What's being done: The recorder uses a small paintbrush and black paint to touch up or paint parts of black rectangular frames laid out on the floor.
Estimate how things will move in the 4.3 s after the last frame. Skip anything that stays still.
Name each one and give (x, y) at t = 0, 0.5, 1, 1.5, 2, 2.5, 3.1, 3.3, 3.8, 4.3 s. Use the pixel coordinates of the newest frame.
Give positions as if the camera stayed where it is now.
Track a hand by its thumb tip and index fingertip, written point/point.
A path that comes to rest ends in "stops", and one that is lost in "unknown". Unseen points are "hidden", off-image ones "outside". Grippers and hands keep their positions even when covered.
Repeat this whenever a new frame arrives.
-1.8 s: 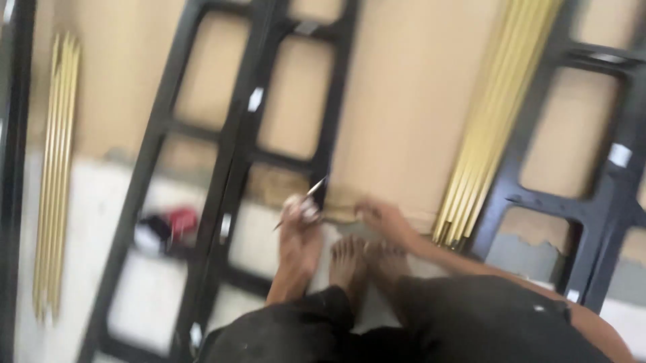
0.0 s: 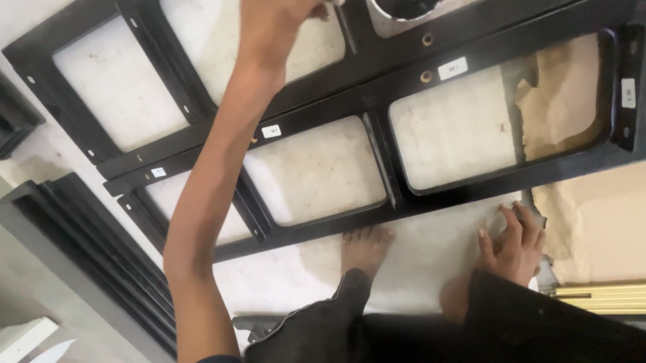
small maroon paintbrush: hidden (365, 103) (399, 112) (412, 111) (416, 106) (405, 91) (410, 71) (424, 69) (434, 85) (437, 79)
left hand: outside (372, 106)/(374, 94) (398, 119)/(404, 111) (410, 124)/(416, 117) (415, 117)/(424, 109) (412, 98)/(420, 82) (423, 81)/(429, 71) (431, 78)/(439, 69) (438, 84)/(451, 75) (444, 86)/(457, 75)

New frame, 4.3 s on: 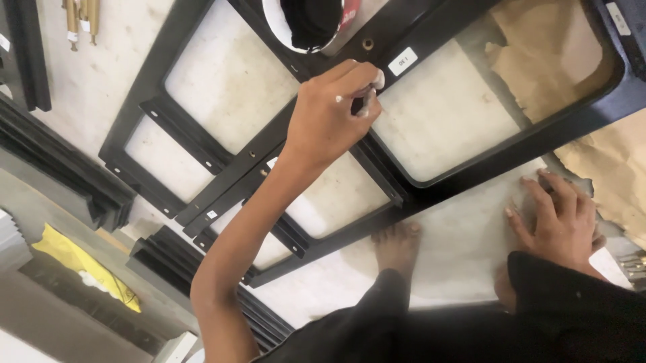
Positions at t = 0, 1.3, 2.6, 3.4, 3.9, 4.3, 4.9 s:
small maroon paintbrush: (361, 93) (362, 90) (254, 76) (333, 96) (332, 92) (335, 84) (350, 82)
left hand: (373, 95)/(376, 84) (374, 94)/(375, 81) (254, 80)/(249, 84) (339, 96)/(327, 93) (337, 87)/(328, 80) (343, 76)/(338, 65) (355, 71)/(357, 64)

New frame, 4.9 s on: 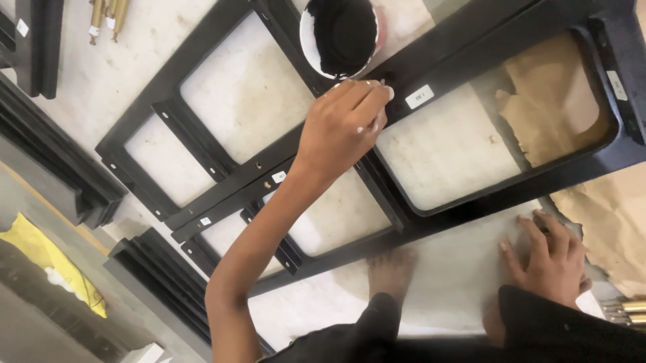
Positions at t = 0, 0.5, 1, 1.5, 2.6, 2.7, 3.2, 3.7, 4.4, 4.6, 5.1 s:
small maroon paintbrush: (376, 111) (286, 149) (202, 176) (199, 248) (208, 280) (192, 258) (192, 128) (206, 141) (212, 212) (220, 213) (230, 207)
red paper cup of black paint: (342, 37) (342, 37) (342, 37) (351, 73) (225, 137) (226, 131) (226, 123) (228, 123) (271, 115) (274, 116) (272, 121)
left hand: (380, 101)/(386, 96) (284, 155)/(280, 144) (189, 188)/(190, 184) (189, 255)/(189, 256) (198, 290)/(196, 290) (184, 265)/(182, 263) (202, 128)/(193, 126) (208, 139)/(200, 136) (214, 213)/(208, 211) (224, 213)/(215, 213) (235, 207)/(226, 208)
right hand: (503, 249)/(521, 221) (508, 246)/(527, 220) (511, 225)/(527, 215) (349, 82)/(360, 60) (246, 149)/(220, 106) (253, 141)/(223, 101) (257, 136)/(226, 92) (257, 138)/(229, 95) (290, 124)/(278, 99) (289, 124)/(283, 106) (286, 127)/(281, 111)

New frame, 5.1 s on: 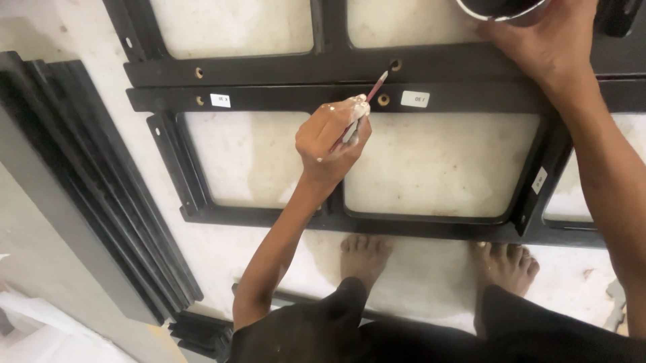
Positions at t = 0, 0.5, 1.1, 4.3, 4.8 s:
small maroon paintbrush: (361, 106) (357, 96) (383, 105) hidden (375, 17)
red paper cup of black paint: (503, 7) (499, 14) (491, 18) hidden (463, 22)
left hand: (363, 109)/(361, 105) (359, 94)/(359, 86) (382, 104)/(385, 107) unknown
right hand: (488, 31)/(506, 1) (486, 34)/(498, 7) (485, 33)/(492, 13) unknown

